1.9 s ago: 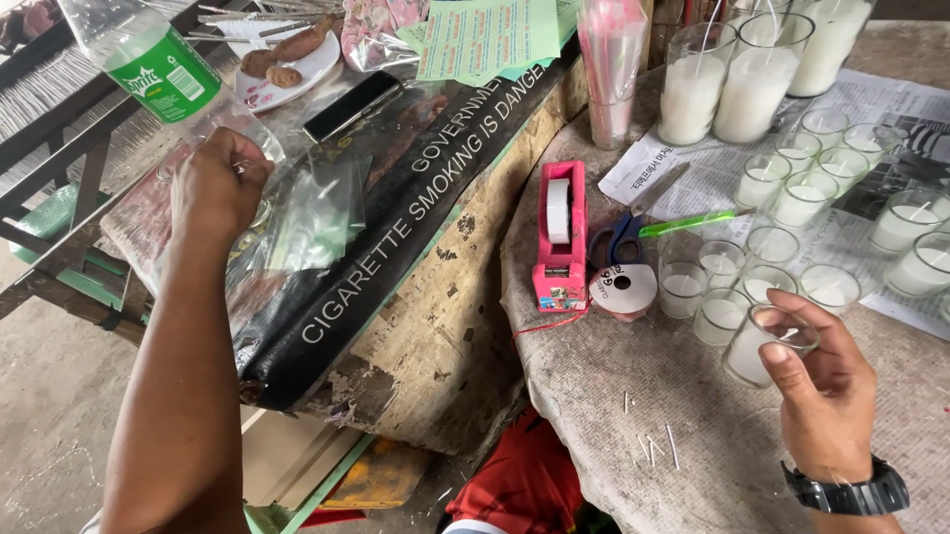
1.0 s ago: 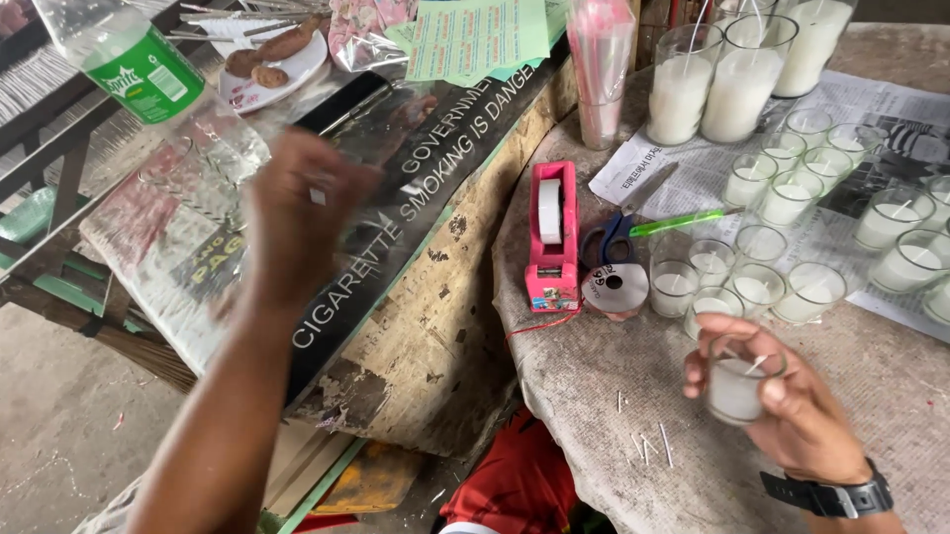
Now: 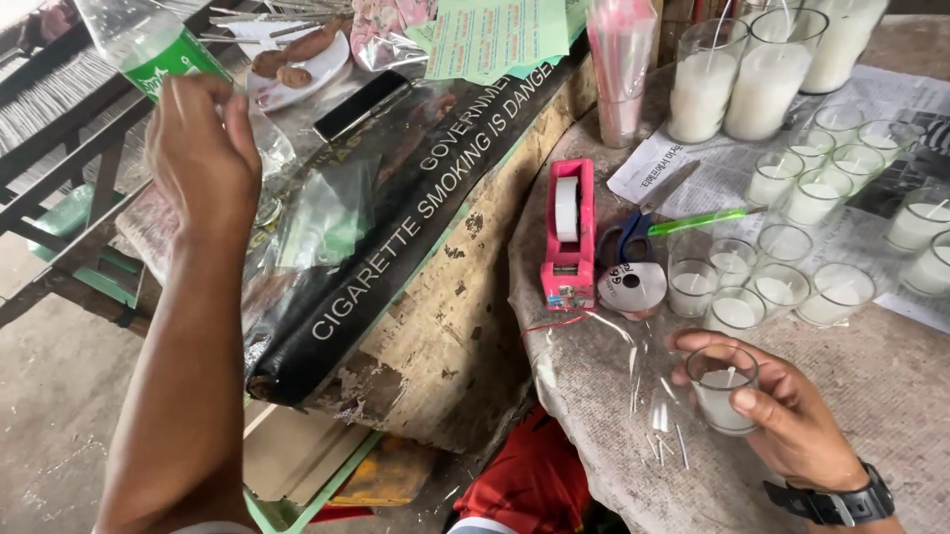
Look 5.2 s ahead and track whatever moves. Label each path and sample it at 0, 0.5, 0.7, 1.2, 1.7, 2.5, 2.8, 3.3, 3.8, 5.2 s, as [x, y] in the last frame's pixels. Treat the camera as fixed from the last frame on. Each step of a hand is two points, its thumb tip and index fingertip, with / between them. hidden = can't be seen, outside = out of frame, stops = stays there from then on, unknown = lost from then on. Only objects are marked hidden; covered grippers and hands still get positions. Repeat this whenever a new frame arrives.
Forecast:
small glass votive candle: [724, 390] [727, 383] [737, 378] [814, 375] [761, 346] [741, 342] [725, 342] [711, 345] [701, 343] [702, 348]
clear cellophane sheet: [631, 378] [672, 360] [689, 370] [735, 362] [694, 448] [660, 329] [675, 320] [680, 310] [671, 313] [668, 315]
left hand: [243, 105]/[233, 103] [340, 196]/[316, 156] [496, 306]/[496, 276] [648, 347]/[661, 360] [703, 451]/[699, 459] [609, 303]/[595, 310] [594, 313]/[584, 320] [582, 310]/[575, 319] [574, 303]/[568, 314] [569, 299]/[565, 313]
right hand: [738, 396]/[689, 348] [746, 383]/[685, 340] [771, 386]/[696, 338] [891, 372]/[773, 321] [807, 336]/[735, 310] [791, 331]/[707, 308] [782, 346]/[695, 304] [737, 364]/[693, 299] [731, 372]/[692, 304] [723, 387]/[694, 305]

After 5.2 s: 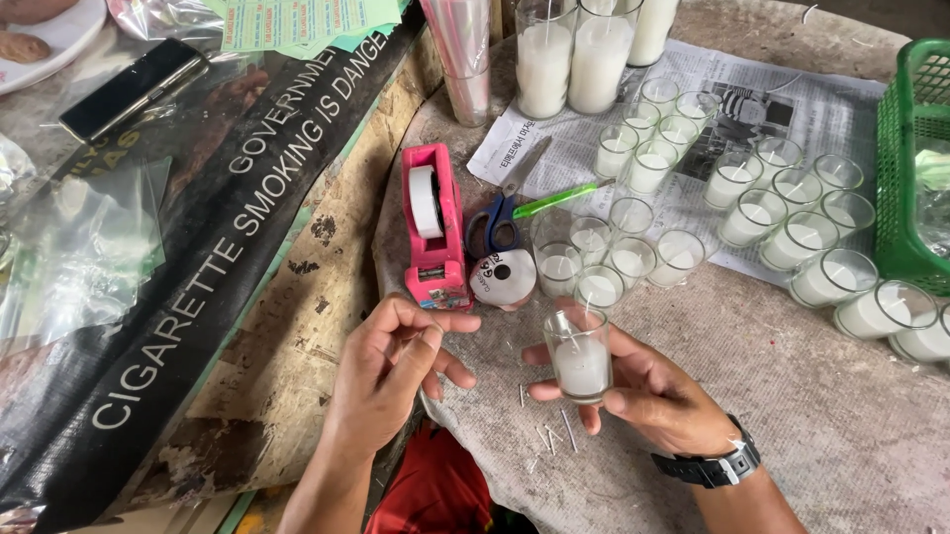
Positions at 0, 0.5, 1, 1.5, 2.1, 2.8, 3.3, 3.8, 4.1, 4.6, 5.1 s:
small glass votive candle: [579, 356] [565, 353] [548, 365] [548, 367] [551, 366] [560, 367] [556, 373] [558, 370] [560, 372] [567, 361] [585, 379]
clear cellophane sheet: [542, 326] [537, 339] [538, 344] [538, 346] [542, 348] [546, 347] [540, 347] [541, 349] [545, 351] [565, 343] [586, 358]
left hand: [434, 327]/[432, 342] [423, 322]/[349, 264] [560, 395]/[530, 294] [561, 399]/[537, 286] [564, 402]/[554, 286] [433, 295]/[401, 243] [430, 253]/[430, 261] [436, 303]/[439, 304] [409, 313]/[410, 315] [590, 409]/[584, 405] [614, 393]/[629, 346]
right hand: [604, 399]/[566, 307] [582, 395]/[549, 313] [568, 407]/[533, 329] [583, 391]/[531, 328] [569, 406]/[531, 337] [575, 395]/[535, 353] [568, 397]/[529, 335] [571, 393]/[531, 342] [574, 396]/[534, 333] [590, 400]/[537, 353] [592, 412]/[558, 375]

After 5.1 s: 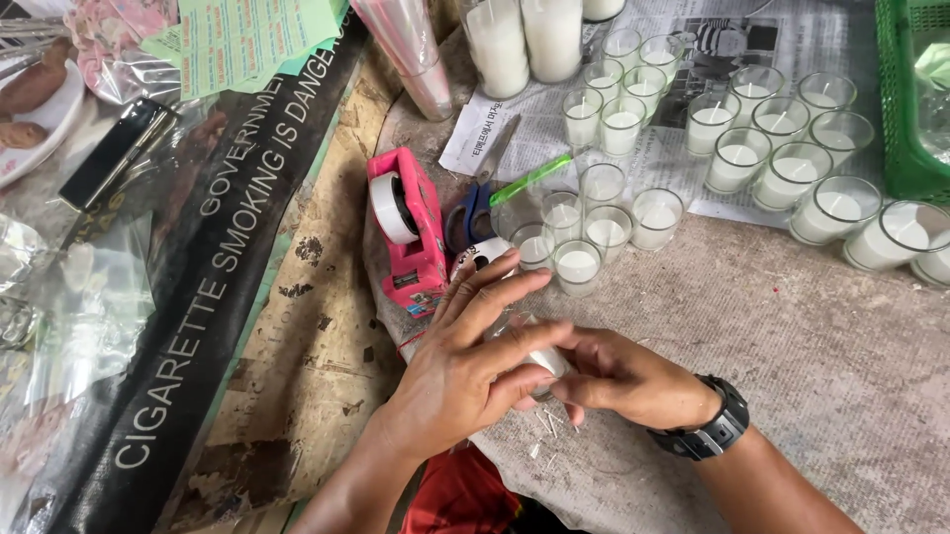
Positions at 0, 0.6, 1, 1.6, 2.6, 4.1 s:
small glass votive candle: [543, 360] [537, 363] [538, 352] [547, 329] [550, 340] [567, 337]
clear cellophane sheet: [534, 341] [528, 349] [516, 337] [519, 310] [527, 308] [545, 305]
left hand: [558, 373]/[565, 324] [576, 430]/[552, 352] [457, 385]/[437, 282] [427, 323]/[432, 337] [464, 312]/[464, 305] [478, 338]/[478, 328]
right hand: [550, 393]/[519, 360] [541, 401]/[505, 310] [553, 395]/[513, 309] [566, 366]/[522, 297] [584, 346]/[519, 308] [593, 320]/[543, 302]

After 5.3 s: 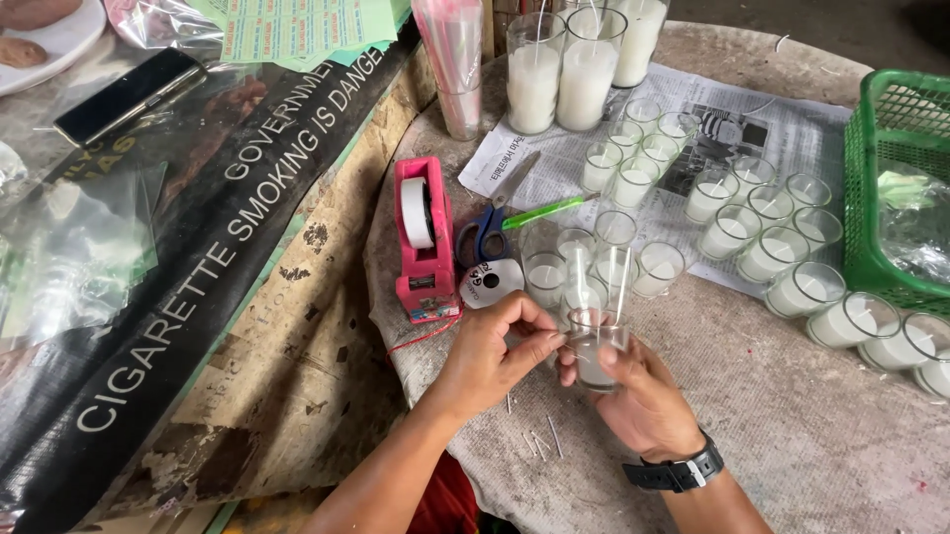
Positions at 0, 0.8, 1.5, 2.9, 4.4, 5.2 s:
small glass votive candle: [597, 353] [583, 342] [572, 335] [583, 325] [589, 340] [605, 353]
clear cellophane sheet: [594, 311] [570, 303] [560, 294] [574, 288] [570, 300] [577, 315]
left hand: [559, 336]/[545, 334] [569, 355]/[556, 350] [566, 335]/[537, 351] [425, 307]/[427, 309] [576, 361]/[544, 362] [584, 365]/[554, 353]
right hand: [612, 351]/[577, 336] [577, 363]/[565, 313] [558, 375]/[559, 305] [582, 353]/[584, 296] [605, 353]/[571, 315] [651, 339]/[594, 333]

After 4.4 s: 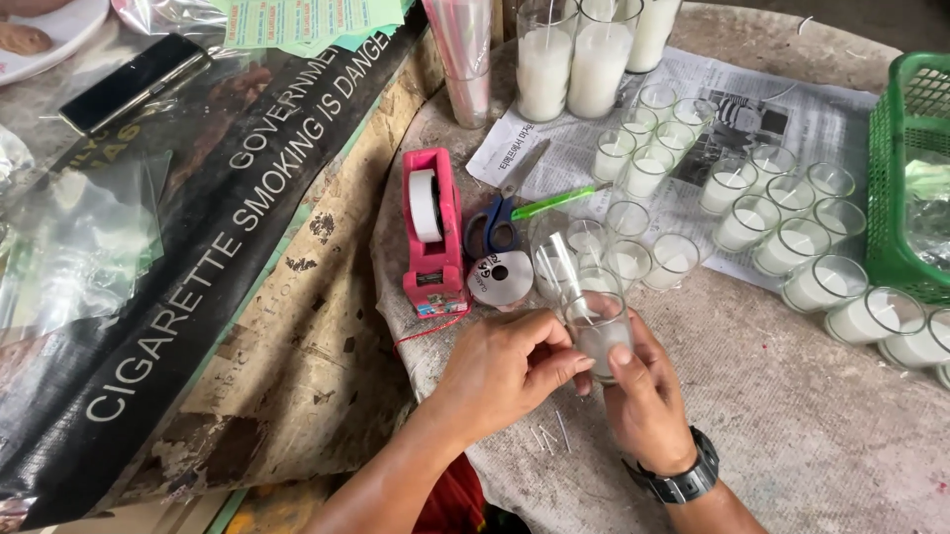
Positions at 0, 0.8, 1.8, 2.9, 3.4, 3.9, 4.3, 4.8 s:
small glass votive candle: [601, 335] [616, 348] [652, 288] stops
small glass votive candle: hidden hidden hidden hidden [524, 403] [547, 378] [560, 357] [567, 347]
clear cellophane sheet: [582, 294] [590, 309] [661, 269] stops
clear cellophane sheet: hidden hidden hidden hidden hidden [92, 216] outside [430, 364]
left hand: [588, 356]/[554, 356] [595, 360]/[565, 347] [564, 372]/[551, 369] [536, 358]/[523, 354] [135, 225]/[135, 230] [80, 235]/[108, 260] outside [394, 350]/[402, 352]
right hand: [618, 349]/[583, 309] [666, 335]/[606, 328] [661, 314]/[704, 285] unknown

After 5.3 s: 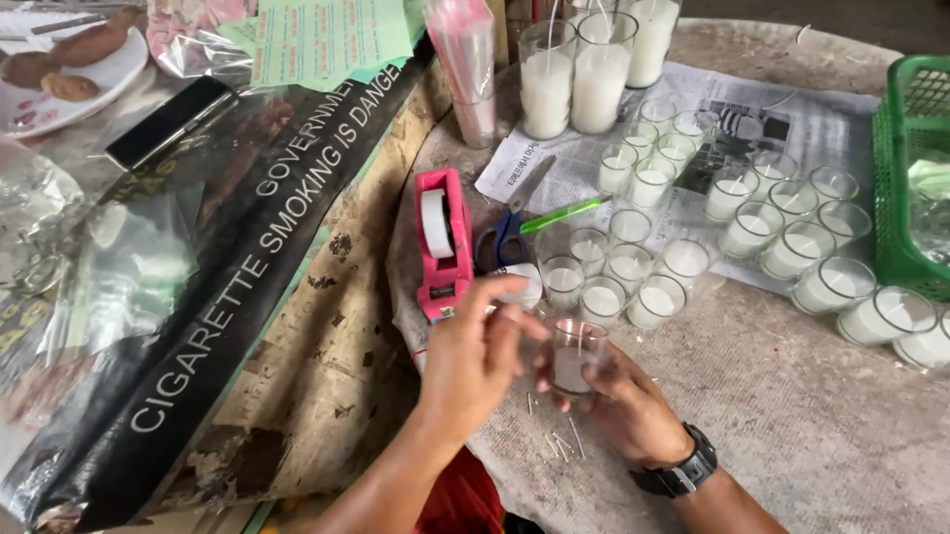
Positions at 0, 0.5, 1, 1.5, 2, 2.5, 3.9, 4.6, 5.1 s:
small glass votive candle: [576, 357] [559, 362] [553, 362] [546, 368] [542, 368] [538, 376] [536, 369] [536, 374] [538, 377]
clear cellophane sheet: [552, 334] [543, 343] [516, 331] [515, 336] [528, 348] [513, 372] [517, 360] [520, 360] [525, 358]
pink tape dispenser: [442, 245] [442, 245] [442, 245] [442, 245] [442, 245] [442, 245] [434, 275] [438, 268] [441, 263]
left hand: [517, 310]/[521, 284] [434, 308]/[455, 272] [410, 308]/[431, 276] [408, 311]/[425, 278] [399, 293]/[398, 271] [435, 267]/[429, 278] [437, 350]/[443, 351] [439, 349]/[437, 359] [514, 393]/[516, 402]
right hand: [588, 368]/[550, 335] [635, 343]/[532, 323] [573, 372]/[530, 315] [565, 392]/[527, 325] [561, 384]/[525, 327] [548, 390]/[522, 383] [542, 382]/[517, 339] [543, 384]/[518, 335] [550, 395]/[515, 361]

